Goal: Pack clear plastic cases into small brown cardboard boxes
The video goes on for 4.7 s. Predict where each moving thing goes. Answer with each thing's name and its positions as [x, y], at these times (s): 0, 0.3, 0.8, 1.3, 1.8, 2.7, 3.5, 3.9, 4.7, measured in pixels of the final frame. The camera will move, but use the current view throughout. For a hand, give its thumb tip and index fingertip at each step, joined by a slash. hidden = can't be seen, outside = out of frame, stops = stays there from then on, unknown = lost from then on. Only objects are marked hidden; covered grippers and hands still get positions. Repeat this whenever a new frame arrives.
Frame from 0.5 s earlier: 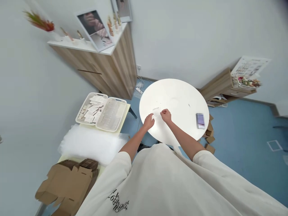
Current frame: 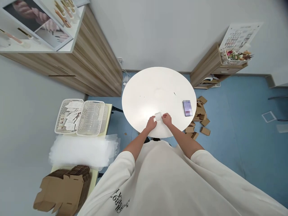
left hand: [155, 122]/[155, 116] [156, 122]/[156, 117] [155, 119]/[155, 115] [154, 114]/[155, 113] [156, 116]/[156, 113] [155, 115]/[155, 113] [155, 118]/[154, 114] stops

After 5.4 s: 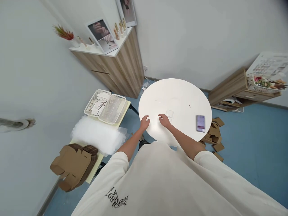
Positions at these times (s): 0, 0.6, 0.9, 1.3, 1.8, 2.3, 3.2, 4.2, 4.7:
white card of press-on nails: hidden hidden hidden hidden [95, 105] [104, 99] [163, 111] [169, 119] [169, 121]
left hand: [150, 119]/[149, 116] [113, 112]/[114, 108] [100, 110]/[102, 107] [99, 109]/[100, 108] [99, 108]/[101, 106] [102, 99]/[103, 97] [161, 113]/[162, 112] [167, 118]/[166, 118] [164, 121]/[165, 119]
right hand: [161, 118]/[158, 116] [123, 110]/[121, 109] [111, 109]/[109, 109] [108, 109]/[106, 109] [110, 107]/[108, 107] [115, 105]/[114, 104] [163, 114]/[164, 113] [173, 122]/[173, 120] [172, 124]/[172, 125]

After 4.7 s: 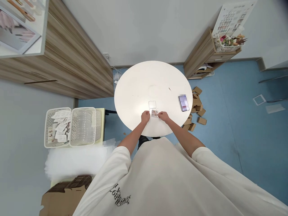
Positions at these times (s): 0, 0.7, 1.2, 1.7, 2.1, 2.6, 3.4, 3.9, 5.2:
clear plastic case: [153, 108] [153, 108] [153, 108] [152, 107] [152, 109] [153, 109] [152, 110] [152, 110] [137, 108]
white card of press-on nails: [154, 113] [154, 112] [153, 112] [153, 112] [153, 112] [153, 110] [152, 110] [152, 110] [137, 108]
left hand: [150, 115]/[150, 112] [151, 116]/[150, 112] [150, 113]/[150, 109] [150, 109]/[148, 104] [149, 108]/[148, 102] [149, 112]/[149, 107] [150, 123]/[153, 115] [151, 124]/[153, 115] [135, 122]/[137, 112]
right hand: [158, 116]/[159, 116] [158, 114]/[158, 114] [158, 112]/[156, 109] [157, 109]/[157, 103] [156, 104]/[156, 103] [157, 105]/[156, 104] [157, 120]/[155, 113] [157, 121]/[154, 113] [143, 122]/[141, 110]

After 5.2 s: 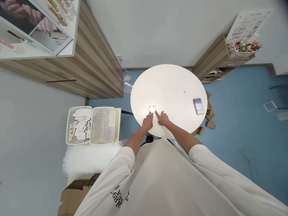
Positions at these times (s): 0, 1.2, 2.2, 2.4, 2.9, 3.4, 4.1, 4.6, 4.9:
bubble wrap sheet: hidden hidden [100, 153] [100, 153] [101, 154] [128, 142] [168, 119] [168, 117] [166, 117]
left hand: [150, 122]/[153, 113] [153, 144]/[152, 135] [117, 168]/[117, 160] [118, 169]/[118, 161] [118, 168]/[117, 160] [134, 157]/[134, 150] [166, 142]/[165, 135] [169, 136]/[170, 128] [166, 131]/[170, 123]
right hand: [158, 123]/[156, 111] [165, 138]/[161, 133] [123, 158]/[122, 154] [122, 158]/[120, 153] [117, 156]/[116, 154] [143, 143]/[140, 140] [183, 125]/[182, 120] [182, 130]/[179, 124] [178, 129]/[175, 123]

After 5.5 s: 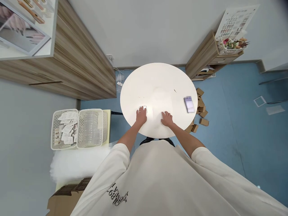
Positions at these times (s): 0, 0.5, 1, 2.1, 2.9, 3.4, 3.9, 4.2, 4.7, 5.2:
clear plastic case: [143, 109] [144, 110] [164, 110] [164, 111] [164, 111] [164, 111] [163, 111] [165, 110] [164, 114] [162, 118]
white card of press-on nails: [143, 109] [144, 110] [164, 110] [164, 111] [164, 111] [164, 111] [163, 111] hidden hidden hidden
bubble wrap sheet: [157, 116] [157, 116] [157, 116] [157, 116] [161, 113] [161, 112] [160, 110] [161, 109] [161, 111] [159, 111]
left hand: [145, 116]/[147, 109] [144, 113]/[146, 108] [165, 115]/[166, 110] [164, 117]/[165, 111] [161, 115]/[163, 110] [154, 114]/[156, 109] [164, 118]/[167, 115] [163, 115]/[165, 110] [163, 119]/[164, 114] [161, 120]/[162, 117]
right hand: [162, 120]/[162, 113] [168, 117]/[166, 112] [170, 121]/[167, 116] [173, 122]/[169, 118] [173, 121]/[171, 120] [171, 111]/[169, 111] [168, 108]/[168, 108] [170, 108]/[169, 105] [169, 118]/[164, 114] [166, 119]/[164, 117]

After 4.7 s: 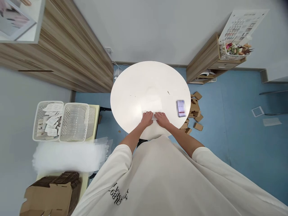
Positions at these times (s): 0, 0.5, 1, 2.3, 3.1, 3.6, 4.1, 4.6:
bubble wrap sheet: [153, 112] [150, 113] [151, 111] [150, 108] [147, 109] [144, 112] [145, 110] [148, 109]
left hand: [152, 121]/[153, 116] [149, 122]/[151, 119] [147, 114]/[146, 112] [150, 118]/[154, 112] [146, 118]/[150, 113] [142, 117]/[138, 114] [144, 116]/[143, 116] [149, 115]/[150, 115]
right hand: [158, 120]/[154, 116] [154, 122]/[153, 119] [156, 114]/[156, 110] [158, 116]/[159, 115] [151, 117]/[151, 113] [151, 117]/[149, 112] [150, 117]/[149, 112] [152, 119]/[151, 112]

